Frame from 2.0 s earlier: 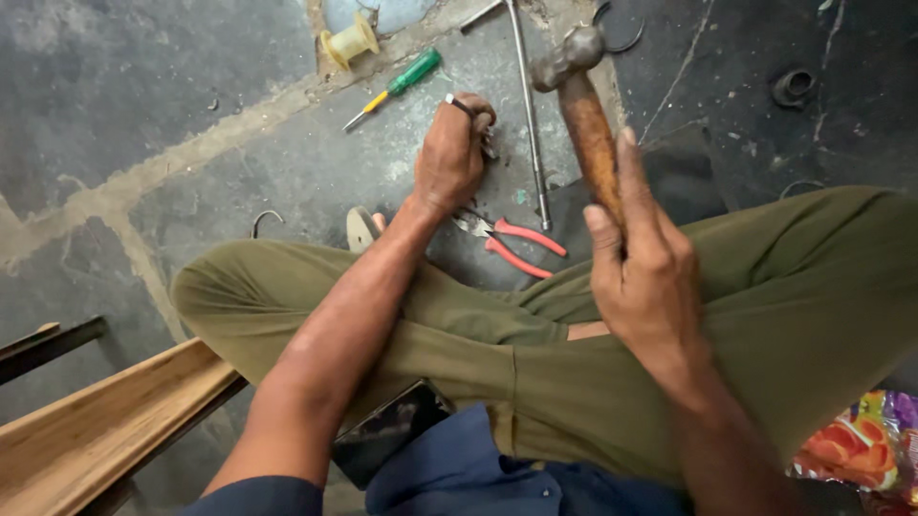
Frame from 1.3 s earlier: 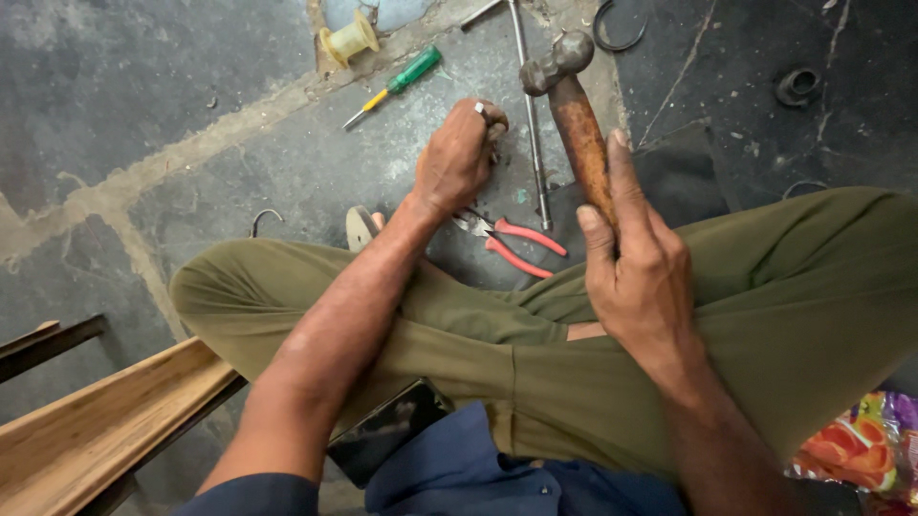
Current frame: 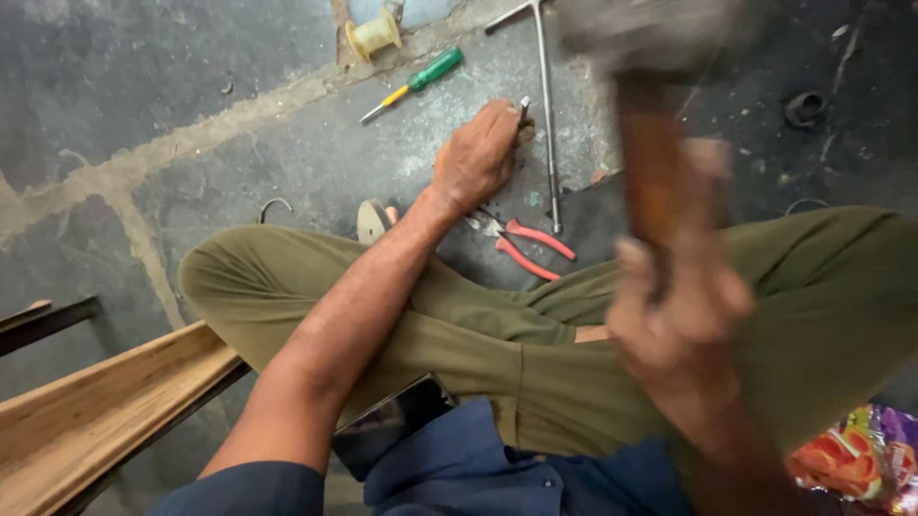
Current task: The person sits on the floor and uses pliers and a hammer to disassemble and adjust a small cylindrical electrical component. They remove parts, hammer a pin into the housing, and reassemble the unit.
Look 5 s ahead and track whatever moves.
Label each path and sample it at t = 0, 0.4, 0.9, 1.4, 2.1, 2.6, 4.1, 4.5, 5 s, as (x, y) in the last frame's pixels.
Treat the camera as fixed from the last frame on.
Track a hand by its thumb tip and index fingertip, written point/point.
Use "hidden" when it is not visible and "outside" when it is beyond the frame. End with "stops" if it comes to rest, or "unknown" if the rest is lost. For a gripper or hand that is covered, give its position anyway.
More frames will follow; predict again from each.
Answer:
ball-peen hammer with wooden handle: (654, 158) (619, 141) (598, 152) (584, 156) (539, 156) (638, 138) (649, 170) (669, 167) (692, 160)
black cylindrical solenoid with copper contact: hidden hidden (491, 144) (487, 149) (477, 144) (469, 141) (516, 153) (535, 136) (566, 128)
thin steel punch rod: (522, 113) (483, 98) (480, 107) (496, 121) (477, 117) (464, 114) (479, 80) stops
left hand: (516, 136)/(515, 127) (499, 122)/(501, 118) (483, 112)/(492, 105) (490, 126)/(492, 123) (479, 137)/(486, 128) (459, 114)/(468, 110) (531, 179)/(518, 120) (547, 161)/(529, 106) (589, 152)/(562, 96)
right hand: (621, 230)/(676, 142) (613, 217)/(664, 146) (597, 218)/(640, 150) (586, 225)/(622, 159) (561, 230)/(580, 151) (625, 194)/(668, 137) (643, 157)/(635, 141) (663, 158)/(655, 139) (671, 161)/(678, 133)

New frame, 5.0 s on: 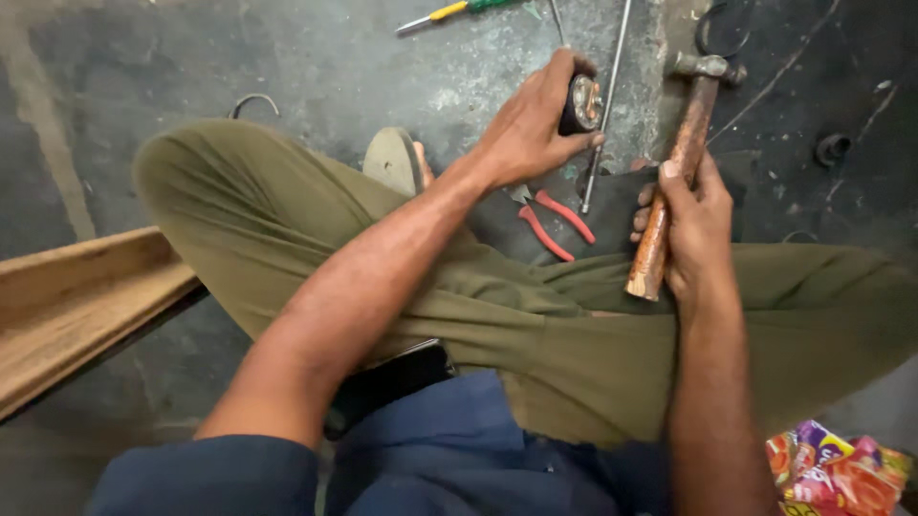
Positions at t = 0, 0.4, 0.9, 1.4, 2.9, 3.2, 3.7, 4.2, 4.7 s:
ball-peen hammer with wooden handle: (681, 169) (695, 166) (701, 166) (702, 167) (704, 163) (694, 160) (628, 162) (588, 159) (578, 166)
black cylindrical solenoid with copper contact: (579, 105) (617, 123) (622, 131) (632, 142) (622, 153) (577, 136) (534, 114) (510, 115) (496, 121)
left hand: (594, 136)/(586, 70) (635, 161)/(645, 106) (623, 170)/(668, 118) (638, 186)/(672, 137) (622, 175)/(634, 111) (587, 154)/(594, 89) (558, 136)/(559, 81) (533, 130)/(525, 83) (517, 135)/(508, 91)
right hand: (666, 165)/(674, 140) (679, 167)/(686, 148) (686, 167)/(688, 150) (684, 169)/(691, 147) (689, 164)/(692, 152) (672, 161)/(678, 149) (606, 173)/(634, 138) (564, 191)/(622, 153) (550, 196)/(610, 159)

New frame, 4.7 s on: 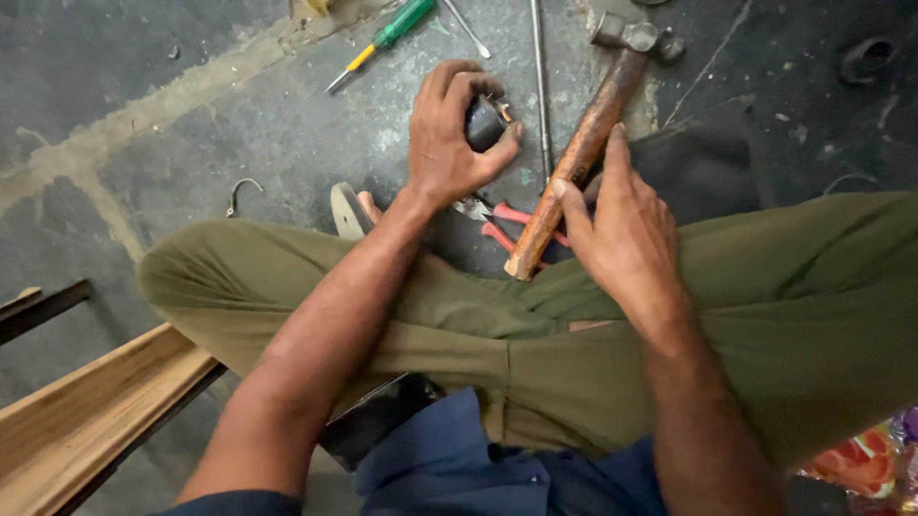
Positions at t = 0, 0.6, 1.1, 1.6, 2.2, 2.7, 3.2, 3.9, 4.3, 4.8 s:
ball-peen hammer with wooden handle: (585, 143) (587, 138) (596, 135) (607, 137) (600, 140) stops
black cylindrical solenoid with copper contact: (486, 122) (495, 101) (473, 97) (443, 93) (448, 76) (451, 72) (452, 69) (426, 57) (434, 56) (460, 55)
left hand: (514, 129)/(489, 89) (531, 110)/(491, 55) (551, 110)/(486, 36) (585, 86)/(485, 11) (594, 59)/outside (598, 59)/outside (596, 57)/outside outside/(500, 1) outside/(512, 4) (554, 39)/(496, 5)
right hand: (559, 184)/(624, 124) (577, 154)/(638, 95) (619, 133)/(673, 68) (673, 120)/(715, 82) (685, 117)/(724, 77) (686, 117)/(729, 77) (682, 118)/(721, 79) (686, 115)/(733, 70) (686, 117)/(731, 75) (648, 127)/(702, 66)

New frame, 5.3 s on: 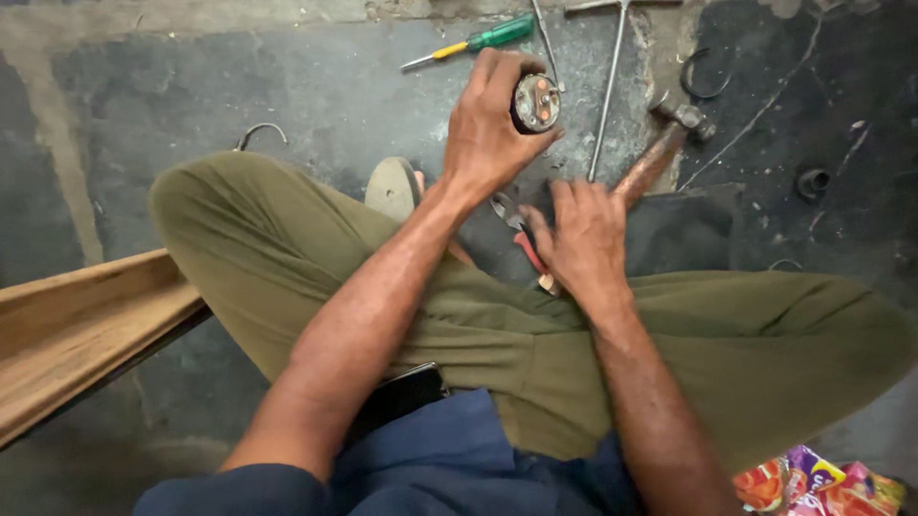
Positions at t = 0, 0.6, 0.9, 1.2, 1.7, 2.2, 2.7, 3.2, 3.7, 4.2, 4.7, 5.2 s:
ball-peen hammer with wooden handle: (633, 183) (633, 183) (633, 183) (633, 183) (633, 183) (613, 183) (591, 195) (560, 188) (554, 184) (551, 194) (582, 192) (536, 200)
black cylindrical solenoid with copper contact: (534, 103) (522, 129) (500, 121) (500, 121) (500, 121) (506, 118) (501, 92) (492, 101) (485, 107) (477, 107) (471, 74) (472, 79)
green and yellow screwdriver: (469, 44) (469, 44) (469, 44) (475, 23) (539, 43) (513, 99) (484, 76) (476, 81) (470, 92) (459, 88) (447, 61) (442, 62)
left hand: (553, 130)/(534, 70) (521, 169)/(529, 98) (482, 41)/outside (461, 30)/outside (511, 42)/(511, 9) (505, 140)/(498, 74) (503, 113)/(482, 48) (499, 129)/(465, 80) (489, 134)/(461, 81) (475, 129)/(444, 77) (439, 68)/(432, 38) (438, 69)/(427, 46)
right hand: (521, 214)/(551, 189) (492, 225)/(524, 210) (478, 216)/(505, 206) (470, 210)/(494, 196) (483, 195)/(506, 181) (554, 176)/(643, 129) (548, 191)/(585, 145) (528, 180)/(575, 131) (520, 179)/(553, 137) (514, 190)/(546, 148) (519, 182)/(567, 141) (485, 194)/(512, 147)

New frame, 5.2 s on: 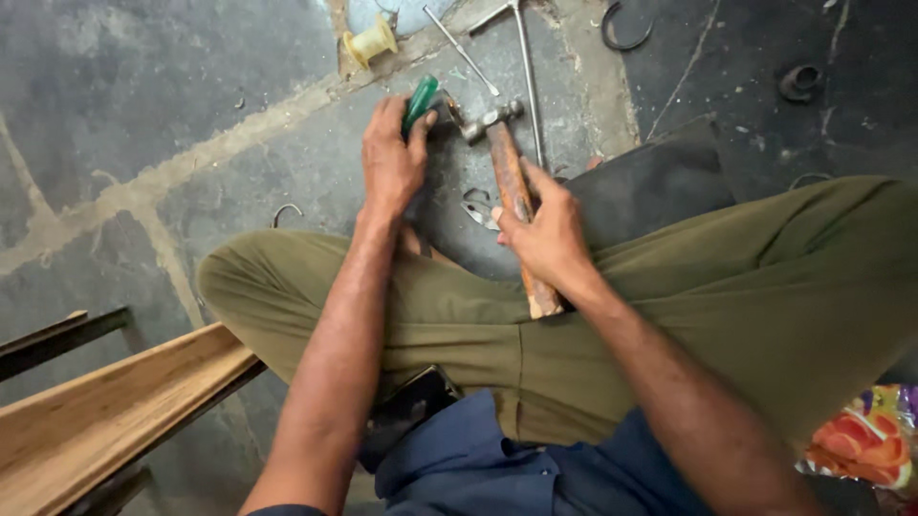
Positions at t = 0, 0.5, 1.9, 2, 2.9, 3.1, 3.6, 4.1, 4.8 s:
ball-peen hammer with wooden handle: (515, 198) (577, 158) (584, 162) (583, 159) (583, 159) (584, 170) (609, 161) (722, 157) (677, 176)
black cylindrical solenoid with copper contact: (442, 113) (454, 152) (454, 152) (454, 152) (479, 151) (480, 154) hidden hidden (480, 151)
thin steel punch rod: (460, 50) (460, 50) (441, 77) (439, 78) (485, 107) (477, 116) (508, 130) (515, 125) (462, 113)
green and yellow screwdriver: (416, 109) (398, 123) (524, 94) stops
left hand: (429, 115)/(415, 100) (415, 118)/(416, 112) (444, 26)/(463, 42) (432, 40)/(458, 53) (490, 130)/(486, 119) (488, 138)/(484, 128) (513, 150)/(511, 136) (515, 145)/(515, 133) (489, 122)/(488, 107)
right hand: (500, 208)/(516, 157) (556, 163)/(585, 123) (561, 177)/(597, 119) (560, 173)/(602, 118) (560, 172)/(581, 137) (564, 182)/(573, 160) (592, 225)/(641, 146) (606, 227)/(654, 130) (654, 187)/(690, 126)

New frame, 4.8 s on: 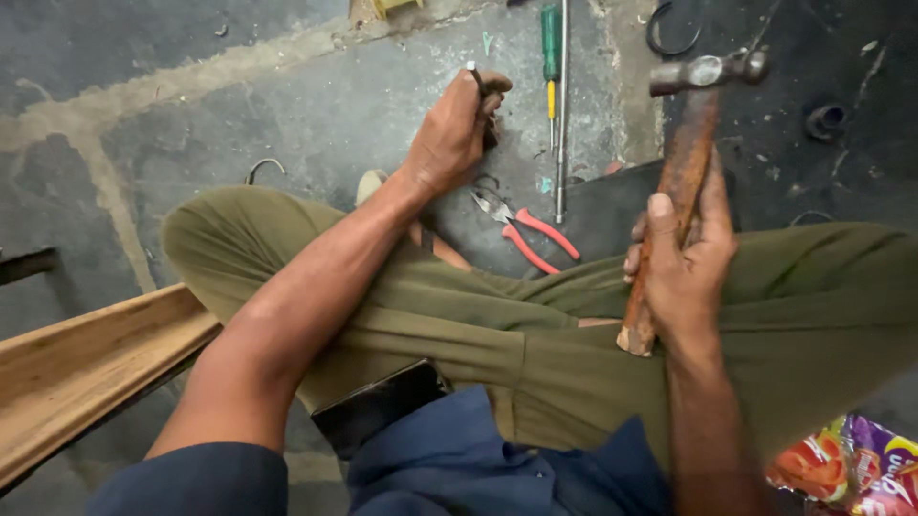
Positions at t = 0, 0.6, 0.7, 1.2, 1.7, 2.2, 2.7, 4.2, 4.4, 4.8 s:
ball-peen hammer with wooden handle: (678, 189) (651, 194) (647, 195) (639, 196) (636, 198) (637, 199) (625, 161) (610, 165) stops
thin steel punch rod: (479, 89) (494, 102) (496, 105) (492, 103) (498, 103) (514, 110) (523, 111) (493, 111) (494, 106) (512, 114)
left hand: (494, 100)/(497, 84) (494, 121)/(510, 92) (495, 121)/(509, 97) (493, 119)/(509, 95) (498, 122)/(509, 99) (497, 131)/(520, 102) (500, 133)/(522, 112) (493, 129)/(506, 115) (497, 124)/(508, 109) (488, 139)/(512, 110)
right hand: (655, 197)/(697, 141) (627, 204)/(667, 147) (622, 207)/(664, 147) (617, 207)/(656, 149) (614, 212)/(653, 152) (614, 219)/(662, 158) (607, 220)/(667, 140) (592, 212)/(642, 148) (591, 210)/(640, 146) (595, 220)/(653, 147)

